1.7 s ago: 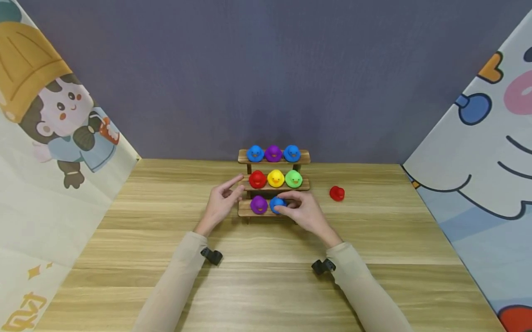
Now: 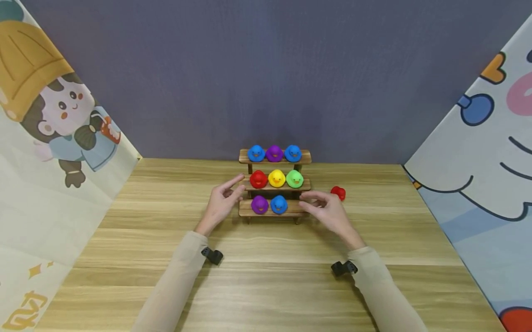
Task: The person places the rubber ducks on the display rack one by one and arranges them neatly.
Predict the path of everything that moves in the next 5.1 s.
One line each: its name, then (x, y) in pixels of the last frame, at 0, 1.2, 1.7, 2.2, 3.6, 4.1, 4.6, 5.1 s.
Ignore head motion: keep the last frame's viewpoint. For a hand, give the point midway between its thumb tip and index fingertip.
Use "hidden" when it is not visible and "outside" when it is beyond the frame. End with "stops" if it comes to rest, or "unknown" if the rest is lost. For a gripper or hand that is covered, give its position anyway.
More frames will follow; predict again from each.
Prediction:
red rubber duck: (338, 193) (338, 193) (338, 193) (337, 194) (337, 195) (335, 195) (326, 197) (317, 199)
right hand: (302, 202) (329, 196) (346, 188) (347, 189) (342, 191) (340, 190) (330, 194) (322, 196)

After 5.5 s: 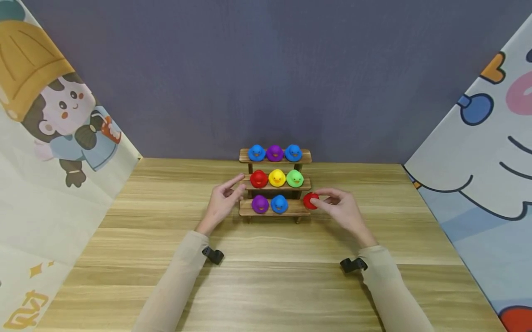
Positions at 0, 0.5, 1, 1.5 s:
red rubber duck: (311, 201) (303, 204) (297, 206) hidden
right hand: (316, 198) (306, 201) (300, 203) unknown

